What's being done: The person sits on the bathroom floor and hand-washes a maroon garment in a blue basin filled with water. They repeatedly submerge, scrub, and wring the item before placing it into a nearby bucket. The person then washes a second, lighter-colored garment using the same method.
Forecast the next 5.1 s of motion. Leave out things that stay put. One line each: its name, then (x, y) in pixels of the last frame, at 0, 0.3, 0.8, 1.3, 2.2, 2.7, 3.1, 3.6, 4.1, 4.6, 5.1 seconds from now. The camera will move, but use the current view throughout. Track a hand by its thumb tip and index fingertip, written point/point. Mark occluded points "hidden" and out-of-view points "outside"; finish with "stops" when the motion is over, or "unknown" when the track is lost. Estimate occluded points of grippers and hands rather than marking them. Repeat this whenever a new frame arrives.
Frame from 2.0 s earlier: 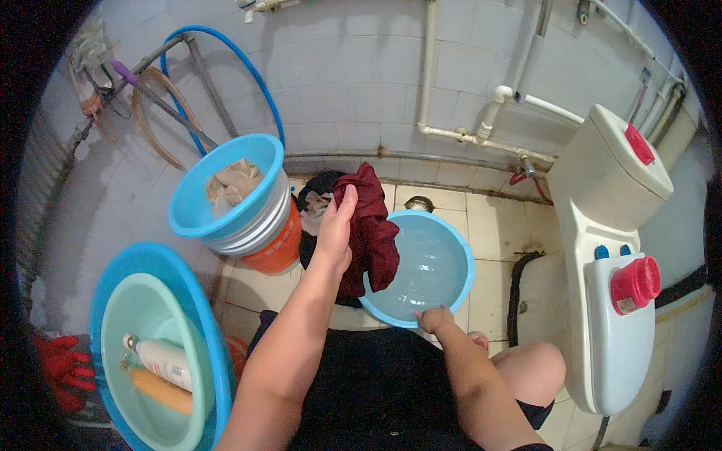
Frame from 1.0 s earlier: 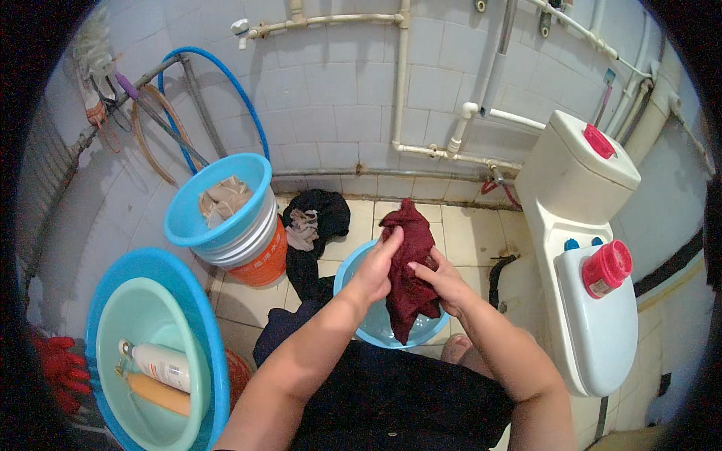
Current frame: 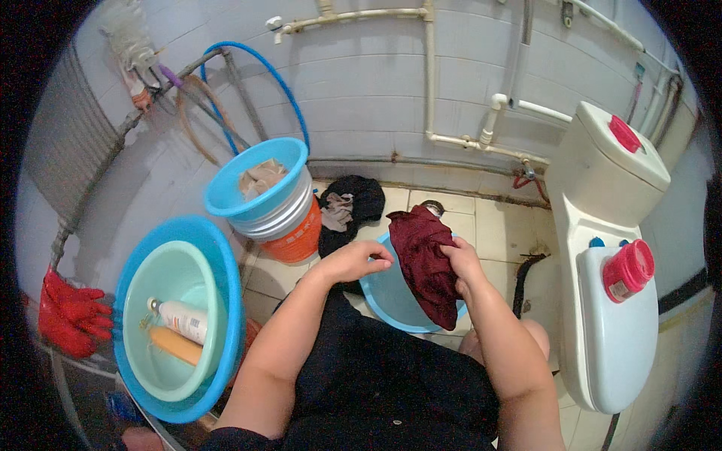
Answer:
maroon garment: (425, 262) (415, 269) (415, 271) (421, 271) (430, 272) (424, 275) (429, 267) (421, 245) (409, 228) (415, 227) (418, 236)
left hand: (388, 269)/(389, 261) (353, 295)/(347, 286) (342, 390)/(341, 389) (400, 379)/(420, 355) (386, 388)/(395, 381) (386, 396)/(391, 394) (402, 330)/(402, 324) (397, 195)/(394, 197) (401, 204)/(409, 191) (336, 186)/(338, 176) (353, 192)/(368, 186)
right hand: (440, 245)/(437, 240) (429, 252)/(425, 245) (428, 254)/(425, 247) (433, 256)/(429, 248) (444, 257)/(440, 251) (438, 259)/(435, 251) (446, 251)/(442, 246) (459, 222)/(456, 224) (432, 241)/(432, 211) (503, 223)/(500, 204) (505, 211)/(499, 197)

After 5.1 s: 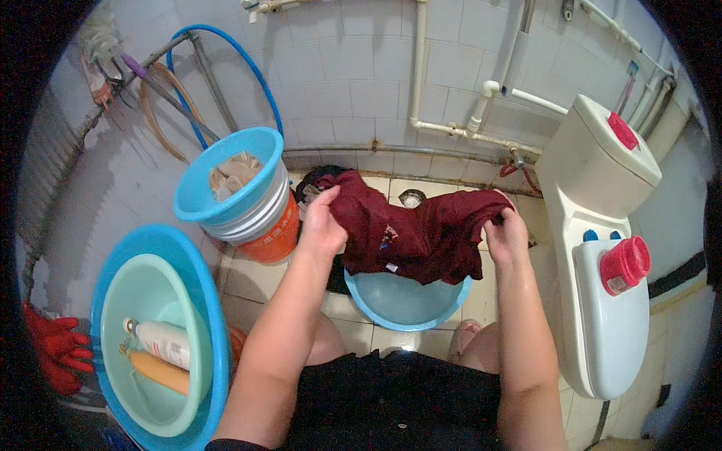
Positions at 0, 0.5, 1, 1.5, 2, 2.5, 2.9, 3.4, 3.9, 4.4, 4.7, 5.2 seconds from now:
maroon garment: (412, 233) (409, 271) (418, 276) (411, 261) (411, 243) (402, 240) (421, 269) (421, 283) (422, 247) (407, 297) (410, 288) (435, 178)
left hand: (338, 187)/(355, 179) (398, 236)/(398, 227) (387, 259)/(383, 246) (409, 239)/(412, 222) (378, 195)/(383, 190) (351, 181)/(355, 173) (406, 222)/(407, 222) (424, 261)/(424, 249) (431, 211)/(430, 199) (392, 307)/(398, 304) (395, 287)/(401, 283) (431, 118)/(443, 117)
right hand: (502, 205)/(496, 189) (416, 302)/(410, 299) (417, 320)/(420, 320) (436, 218)/(434, 216) (475, 200)/(470, 202) (459, 224)/(454, 220) (473, 218)/(467, 214) (438, 251)/(433, 235) (483, 226)/(486, 208) (489, 230)/(486, 220) (460, 248)/(458, 240) (433, 270)/(433, 225)

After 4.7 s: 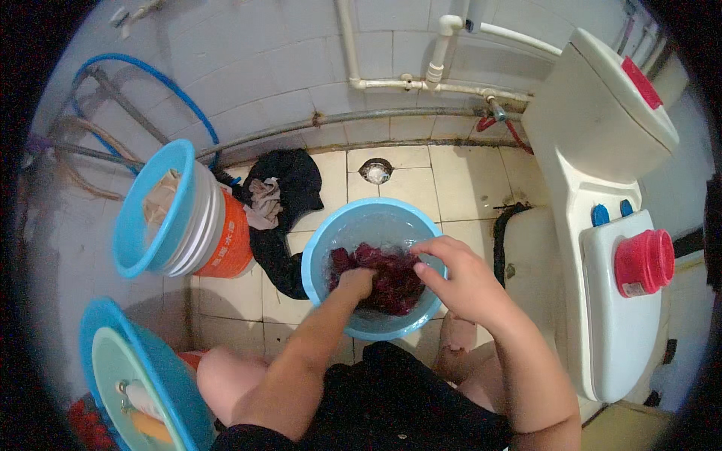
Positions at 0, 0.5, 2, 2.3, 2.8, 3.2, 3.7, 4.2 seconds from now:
maroon garment: (386, 280) (357, 194) (376, 256) (391, 176) (370, 218) (380, 219) (368, 238) (339, 238)
left hand: (367, 282)/(375, 275) (268, 125)/(314, 101) (345, 203)/(354, 204) (246, 51)/(317, 31) (263, 197)/(280, 194) (321, 215)/(374, 216) (340, 217)/(354, 207) (299, 214)/(287, 208)
right hand: (424, 267)/(421, 251) (391, 294)/(385, 232) (427, 250)/(432, 219) (388, 297)/(394, 221) (438, 204)/(432, 179) (397, 218)/(385, 181) (375, 242)/(384, 213) (380, 228)/(368, 215)

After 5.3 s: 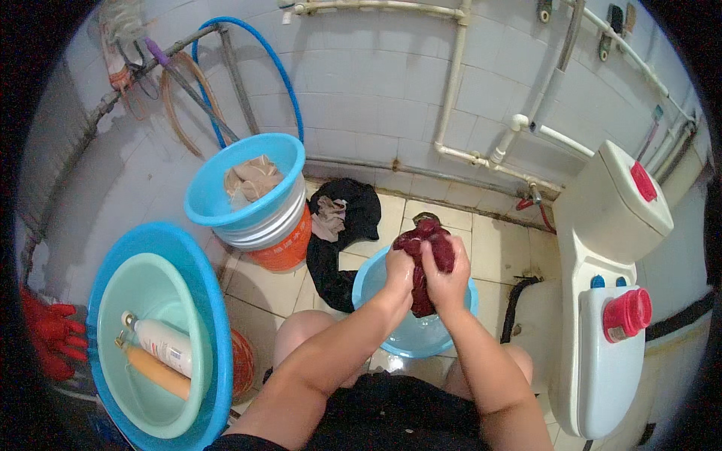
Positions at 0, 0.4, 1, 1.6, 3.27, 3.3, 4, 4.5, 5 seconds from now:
maroon garment: (425, 259) (429, 257) (412, 255) (431, 255) (441, 261) (441, 260) (448, 264) (441, 284) (445, 280)
left hand: (422, 242)/(428, 236) (425, 227)/(433, 224) (403, 234)/(416, 236) (393, 221)/(414, 215) (407, 233)/(427, 234) (406, 232)/(426, 235) (425, 236)/(440, 234) (430, 256)/(440, 255) (433, 253)/(445, 252)
right hand: (422, 246)/(438, 242) (448, 232)/(458, 223) (390, 288)/(406, 264) (479, 230)/(462, 229) (476, 237)/(468, 233) (479, 235)/(472, 232) (495, 258)/(478, 239) (454, 240)/(462, 240) (466, 235)/(473, 234)

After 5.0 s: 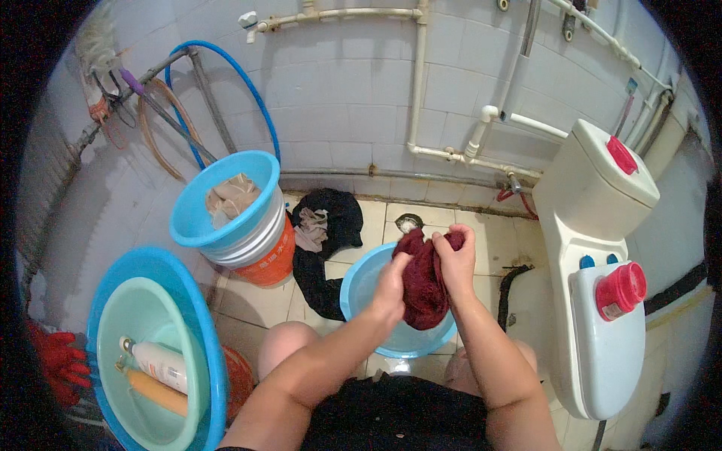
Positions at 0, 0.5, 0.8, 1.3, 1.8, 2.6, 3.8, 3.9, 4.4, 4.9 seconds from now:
maroon garment: (424, 277) (418, 261) (399, 254) (420, 275) (412, 247) (418, 252) (397, 256) (401, 259) (412, 267) (423, 249)
left hand: (409, 253)/(421, 250) (406, 239)/(402, 226) (398, 239)/(402, 220) (413, 264)/(414, 252) (368, 216)/(396, 211) (405, 240)/(410, 227) (384, 221)/(415, 216) (389, 229)/(419, 224) (402, 245)/(405, 244) (381, 221)/(398, 227)
right hand: (440, 231)/(447, 229) (435, 241)/(441, 228) (394, 285)/(406, 256) (432, 227)/(436, 232) (470, 219)/(440, 221) (393, 288)/(416, 237) (403, 291)/(402, 252) (391, 298)/(395, 253) (421, 248)/(425, 252) (474, 229)/(460, 228)

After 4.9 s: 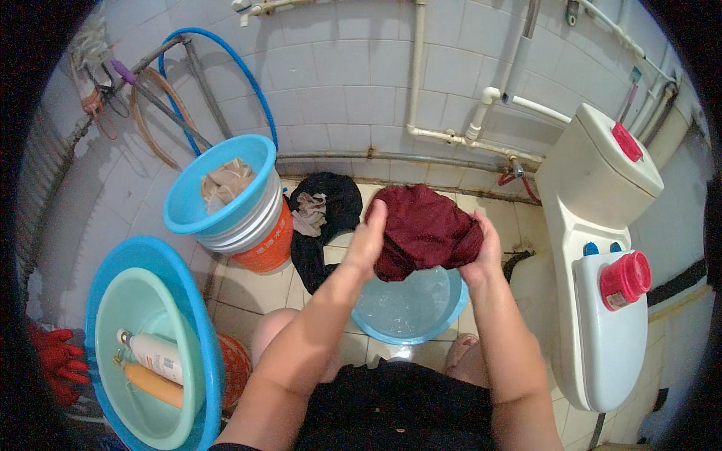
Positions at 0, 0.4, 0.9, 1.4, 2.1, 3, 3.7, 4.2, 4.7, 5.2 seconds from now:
maroon garment: (423, 231) (408, 233) (392, 230) (421, 247) (467, 241) (416, 253) (407, 262) (425, 269) (434, 270) (424, 258)
left hand: (379, 202)/(397, 209) (342, 182)/(357, 193) (357, 195)/(378, 189) (414, 223)/(413, 191) (432, 258)/(440, 232) (362, 209)/(356, 202) (369, 218)/(369, 201) (384, 258)/(380, 241) (392, 238)/(394, 238) (374, 203)/(372, 196)
right hand: (476, 211)/(461, 210) (467, 218)/(455, 211) (425, 235)/(437, 209) (450, 219)/(442, 204) (524, 206)/(504, 185) (494, 228)/(498, 203) (473, 222)/(466, 212) (494, 209)/(488, 210) (519, 203)/(506, 208) (503, 206)/(501, 220)

